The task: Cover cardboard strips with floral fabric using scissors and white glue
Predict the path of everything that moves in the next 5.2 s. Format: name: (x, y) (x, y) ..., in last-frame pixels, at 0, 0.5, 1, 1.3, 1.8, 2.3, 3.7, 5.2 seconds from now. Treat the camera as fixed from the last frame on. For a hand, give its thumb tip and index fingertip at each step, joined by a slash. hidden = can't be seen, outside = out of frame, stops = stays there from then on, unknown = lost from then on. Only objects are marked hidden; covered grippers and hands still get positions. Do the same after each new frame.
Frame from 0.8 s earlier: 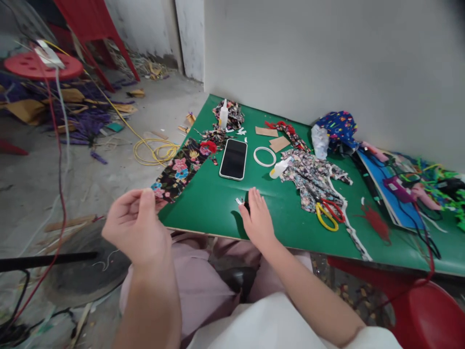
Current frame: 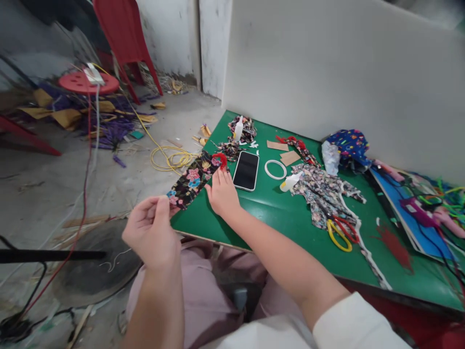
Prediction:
black floral fabric-covered strip with red tassel: (190, 181) (190, 183) (190, 182) (176, 180) (184, 178) (286, 157) (362, 160) (325, 152)
left hand: (168, 197)/(162, 198) (164, 197)/(157, 198) (161, 198)/(156, 200) (149, 199)/(144, 200) (157, 196)/(153, 197) (255, 162)/(252, 160) (320, 175)/(325, 173) (298, 164)/(290, 162)
right hand: (206, 185)/(214, 170) (208, 163)/(216, 149) (206, 144)/(219, 137) (235, 119)/(219, 128) (223, 128)/(205, 145) (295, 152)/(288, 154) (380, 159)/(357, 158) (335, 148)/(323, 151)

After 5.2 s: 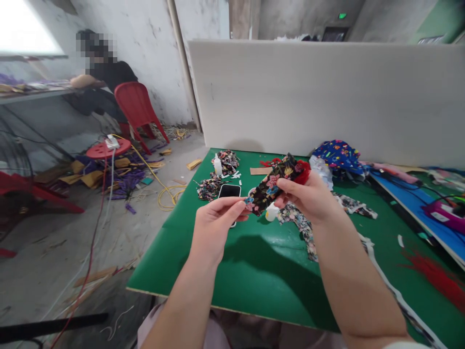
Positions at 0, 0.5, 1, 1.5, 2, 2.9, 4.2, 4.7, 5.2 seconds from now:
black floral fabric-covered strip with red tassel: (272, 185) (251, 183) (253, 193) (252, 201) (250, 209) (226, 189) (243, 201) (244, 209) (250, 223)
left hand: (245, 203)/(243, 200) (228, 195)/(226, 193) (228, 198)/(226, 195) (227, 201)/(225, 199) (228, 203)/(227, 201) (206, 188)/(221, 194) (247, 210)/(250, 212) (247, 210)/(252, 207) (245, 223)/(257, 213)
right hand: (277, 181)/(272, 183) (289, 168)/(285, 170) (276, 188)/(271, 180) (279, 188)/(280, 195) (267, 202)/(261, 200) (248, 194)/(241, 191) (249, 194)/(246, 177) (258, 194)/(257, 199) (260, 232)/(252, 223)

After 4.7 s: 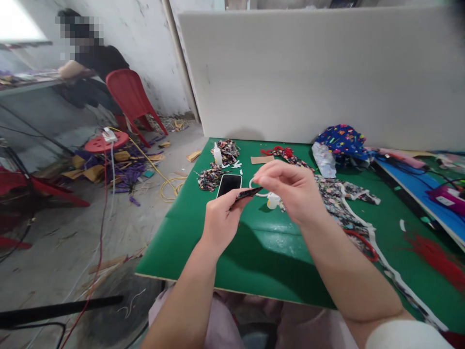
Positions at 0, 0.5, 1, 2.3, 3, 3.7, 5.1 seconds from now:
black floral fabric-covered strip with red tassel: (245, 196) (251, 210) (240, 208) (244, 211) (235, 206) (237, 230) (299, 247)
left hand: (248, 198)/(253, 194) (246, 210)/(259, 199) (247, 197)/(248, 196) (250, 196)/(251, 194) (238, 190)/(239, 187) (239, 210)/(243, 221) (310, 235)/(308, 231)
right hand: (259, 180)/(259, 185) (262, 217)/(253, 209) (309, 147)/(291, 175) (256, 177)/(259, 185) (253, 181)/(248, 182) (246, 209)/(231, 194) (360, 252)/(356, 243)

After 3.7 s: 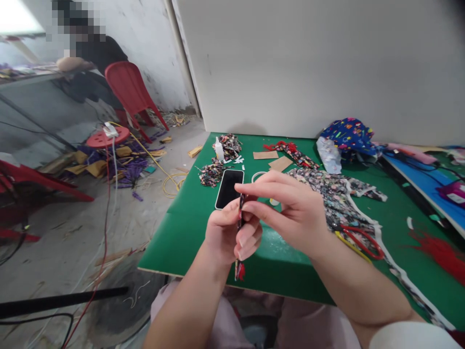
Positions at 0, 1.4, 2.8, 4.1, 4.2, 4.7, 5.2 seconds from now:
black floral fabric-covered strip with red tassel: (240, 228) (305, 245) (310, 259) (306, 252) (304, 248) (298, 252) (296, 252)
scissors with red and yellow handles: (355, 241) (356, 243) (361, 282) (374, 280) (369, 283) (365, 284) (362, 285)
left hand: (241, 207)/(245, 218) (316, 233)/(314, 229) (336, 254)/(317, 246) (333, 248)/(320, 245) (328, 250)/(322, 248) (321, 259)/(324, 255) (317, 257)/(322, 253)
right hand: (250, 206)/(233, 189) (365, 250)/(361, 241) (369, 309)/(370, 278) (367, 307)/(378, 274) (368, 304)/(378, 278) (369, 307)/(384, 287) (370, 297)/(385, 290)

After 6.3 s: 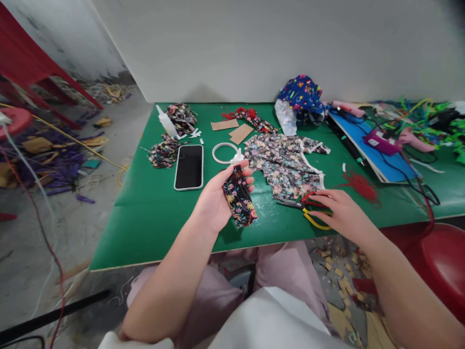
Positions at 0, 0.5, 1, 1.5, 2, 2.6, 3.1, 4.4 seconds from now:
black floral fabric-covered strip with red tassel: (239, 197) (235, 196) (249, 185) (261, 209) (292, 241) (283, 232) (275, 220) (292, 191)
scissors with red and yellow handles: (307, 207) (320, 210) stops
left hand: (234, 168)/(246, 163) (236, 164)/(244, 159) (242, 177)/(269, 181) (255, 212)/(277, 211) (279, 238)/(297, 263) (279, 238)/(290, 245) (282, 240)/(279, 235) (266, 235)/(264, 235)
right hand: (313, 211)/(310, 198) (247, 202)/(244, 210) (264, 201)/(258, 201) (297, 201)/(283, 195) (293, 223)/(284, 226) (298, 171)/(274, 201) (298, 166)/(290, 169) (301, 169)/(299, 173)

